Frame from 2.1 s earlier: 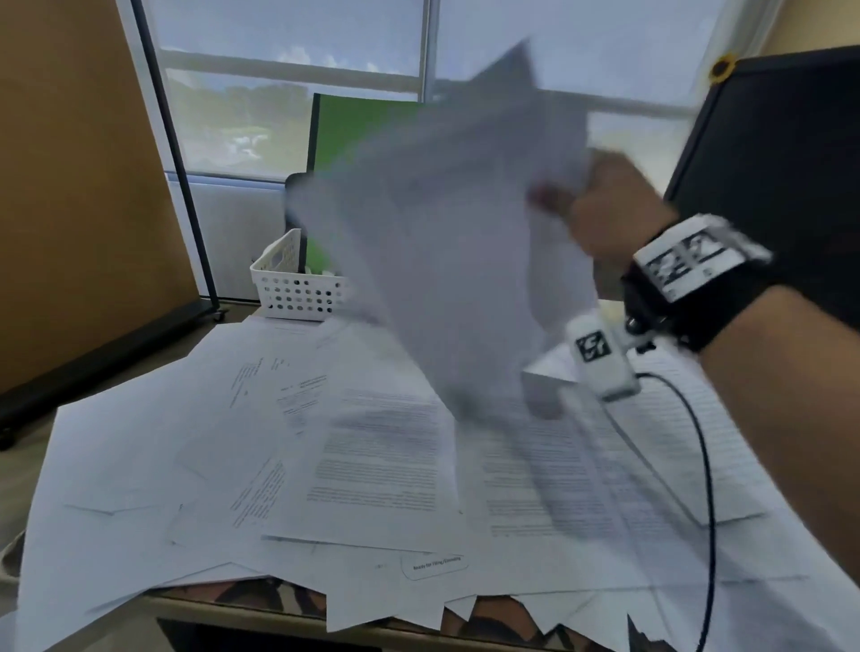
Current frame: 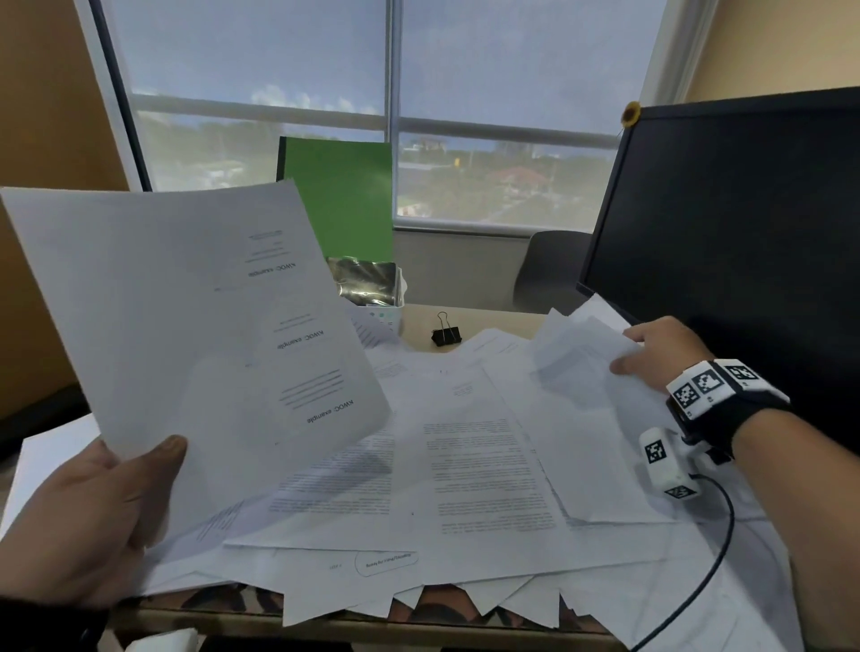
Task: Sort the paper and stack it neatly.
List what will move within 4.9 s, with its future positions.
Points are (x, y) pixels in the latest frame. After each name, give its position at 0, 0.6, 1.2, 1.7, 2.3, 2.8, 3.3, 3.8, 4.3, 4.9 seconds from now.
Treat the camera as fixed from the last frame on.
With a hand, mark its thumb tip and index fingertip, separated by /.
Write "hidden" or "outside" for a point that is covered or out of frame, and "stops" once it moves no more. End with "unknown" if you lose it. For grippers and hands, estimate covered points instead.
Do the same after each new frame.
stack of white papers: (598, 403) (557, 244) (435, 327) (445, 350) (442, 334) (438, 347) (596, 240) (607, 292) (600, 287) (557, 321)
white sheet with three short text blocks: (202, 343) (249, 320) hidden hidden hidden hidden hidden hidden hidden hidden
sheet with printed paragraphs: (329, 484) (329, 484) (329, 484) (329, 484) (329, 484) (329, 484) (329, 484) (375, 449) (420, 402) (550, 410)
densely printed two-column sheet: (517, 477) (517, 477) (517, 477) (517, 477) (517, 477) (517, 477) (517, 477) (517, 477) (517, 477) (575, 509)
left hand: (173, 435)/(184, 434) (211, 403)/(222, 376) (337, 421)/(341, 371) (304, 381)/(315, 348) (359, 378)/(298, 324) (363, 432)/(351, 394) (237, 350)/(241, 344) (350, 475)/(288, 421) (360, 389)/(361, 385) (522, 437)/(449, 383)
right hand: (614, 369)/(620, 365) (618, 177)/(631, 171) (504, 272)/(542, 230) (522, 349)/(549, 296) (515, 361)/(530, 313) (496, 414)/(497, 372) (614, 291)/(623, 256) (604, 340)/(586, 343) (607, 347)/(588, 339) (579, 367)/(565, 367)

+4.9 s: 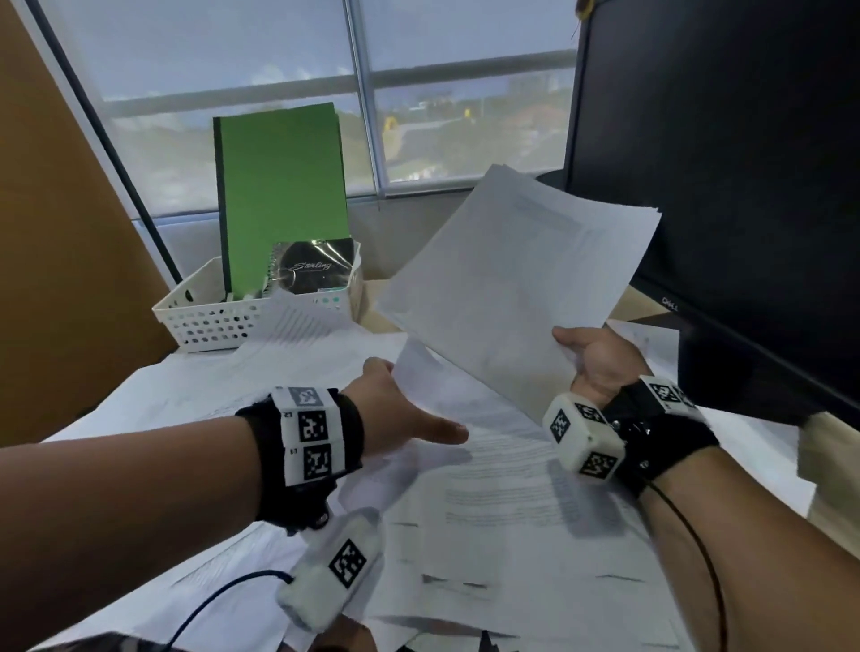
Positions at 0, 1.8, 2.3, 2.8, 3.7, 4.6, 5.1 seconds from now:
stack of white papers: (517, 282) hidden (420, 357) (402, 376) (433, 430) (478, 346) (405, 366)
densely printed two-column sheet: (537, 504) (445, 362) (424, 360) (406, 380) (438, 430) hidden hidden
flowchart sheet: hidden hidden hidden hidden (197, 198) (437, 349) (398, 367)
left hand: (464, 430)/(391, 371) (363, 287)/(276, 176) (292, 337)/(305, 359) (300, 354)/(310, 340) (77, 173)/(111, 175) (385, 386)/(350, 334) (307, 360)/(323, 350)

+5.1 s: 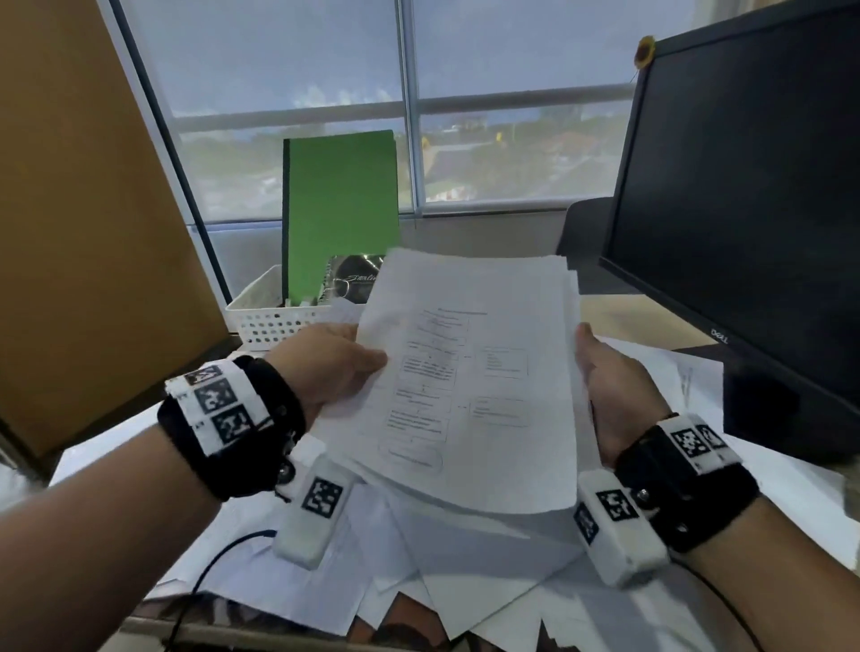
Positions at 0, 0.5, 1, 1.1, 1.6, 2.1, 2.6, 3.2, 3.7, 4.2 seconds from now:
stack of white papers: (464, 376) (427, 318) (425, 353) (431, 354) (353, 338) (148, 343) (164, 347) (159, 351) (149, 357) (162, 361)
flowchart sheet: (457, 376) (427, 318) (425, 353) (431, 354) (353, 338) (148, 343) (164, 347) (159, 351) (149, 357) (162, 361)
white sheets with faint print: hidden hidden hidden hidden (477, 558) (479, 492) (509, 474) (452, 469) (457, 484) (461, 483)
left hand: (377, 364)/(389, 356) (341, 354)/(324, 326) (344, 441)/(345, 406) (349, 454)/(358, 417) (281, 428)/(300, 398) (190, 429)/(183, 409) (189, 430)/(191, 408) (184, 431)/(181, 407) (182, 436)/(174, 420) (183, 438)/(176, 420)
right hand: (569, 324)/(536, 340) (507, 365)/(520, 321) (513, 410)/(517, 377) (502, 423)/(497, 390) (484, 374)/(479, 356) (524, 431)/(567, 413) (525, 426)/(564, 388) (472, 405)/(470, 325) (380, 449)/(366, 399) (381, 436)/(363, 412)

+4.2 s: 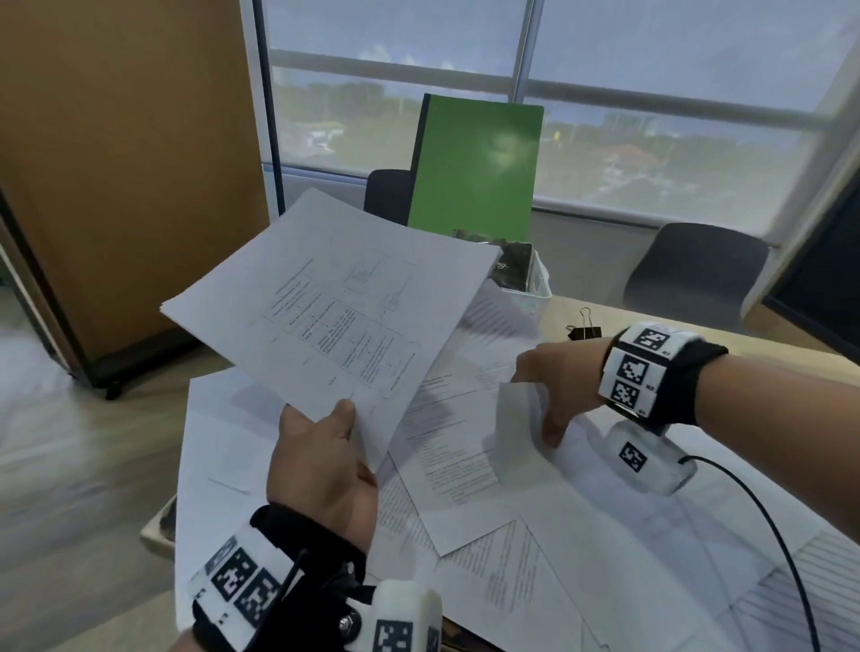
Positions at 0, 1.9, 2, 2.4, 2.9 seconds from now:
stack of white papers: (336, 312) (413, 335) (438, 346) (529, 376) (546, 244)
flowchart sheet: (336, 312) (413, 335) (438, 346) hidden hidden
white sheets with faint print: (638, 518) hidden (688, 266) (538, 368) (552, 246)
left hand: (347, 400)/(339, 379) (389, 410)/(385, 360) (400, 417)/(403, 365) (418, 410)/(444, 387) (416, 372)/(410, 327)

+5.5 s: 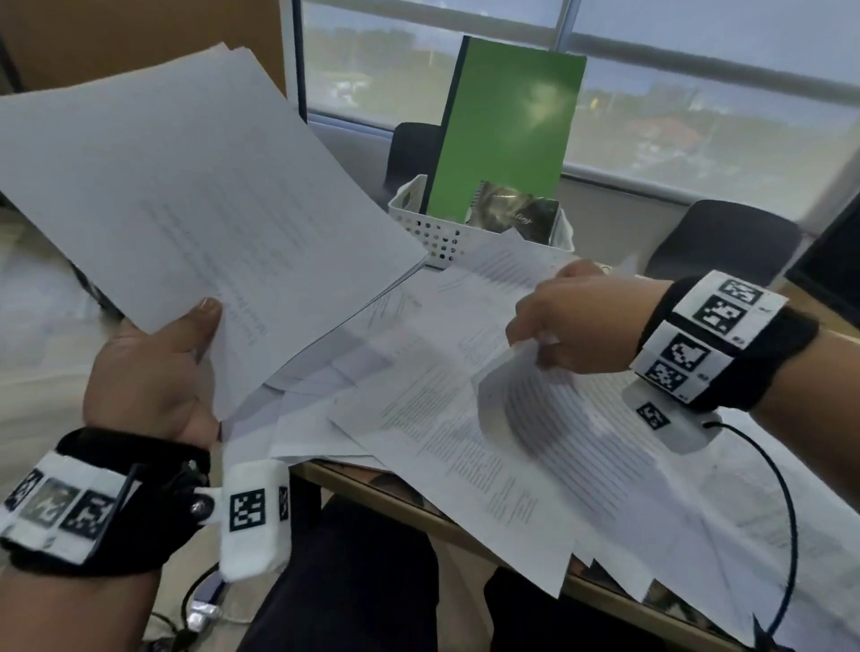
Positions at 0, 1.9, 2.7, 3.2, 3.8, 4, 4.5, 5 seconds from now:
stack of white papers: (208, 222) (521, 280) (614, 185) (560, 272) (559, 207) (572, 198) (391, 211) (406, 209)
sheets with double-spaced text: (585, 437) (584, 262) outside (642, 261) (694, 203) (707, 195) (432, 211) (442, 210)
white sheet with sparse printed lists: hidden hidden hidden hidden hidden hidden (834, 580) (795, 530)
left hand: (194, 299)/(191, 301) (416, 239)/(474, 280) (463, 279)/(446, 221) (442, 311)/(426, 257) (443, 318)/(457, 277) (480, 347)/(478, 324) (380, 312)/(386, 316) (391, 319)/(402, 320)
right hand: (535, 356)/(519, 355) (653, 243)/(656, 238) (769, 220)/(775, 187) (641, 328)/(658, 286) (656, 315)/(664, 267) (671, 296)/(665, 245) (641, 463)/(584, 392) (616, 447)/(584, 382)

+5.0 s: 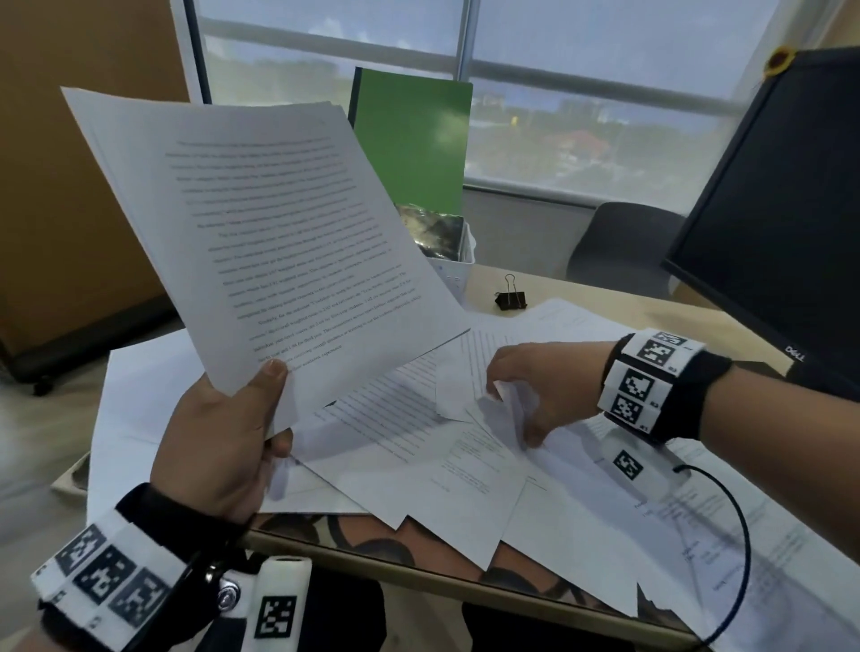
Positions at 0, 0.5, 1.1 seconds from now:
stack of white papers: (275, 242) (292, 250) (395, 240)
sheets with double-spaced text: (279, 245) (296, 253) (399, 240)
white sheet with sparse printed lists: (672, 497) (657, 489) (516, 287)
left hand: (274, 353)/(286, 352) (284, 357)/(290, 356) (365, 363)/(376, 374)
right hand: (520, 446)/(490, 387) (546, 397)/(525, 392) (576, 100)/(561, 95)

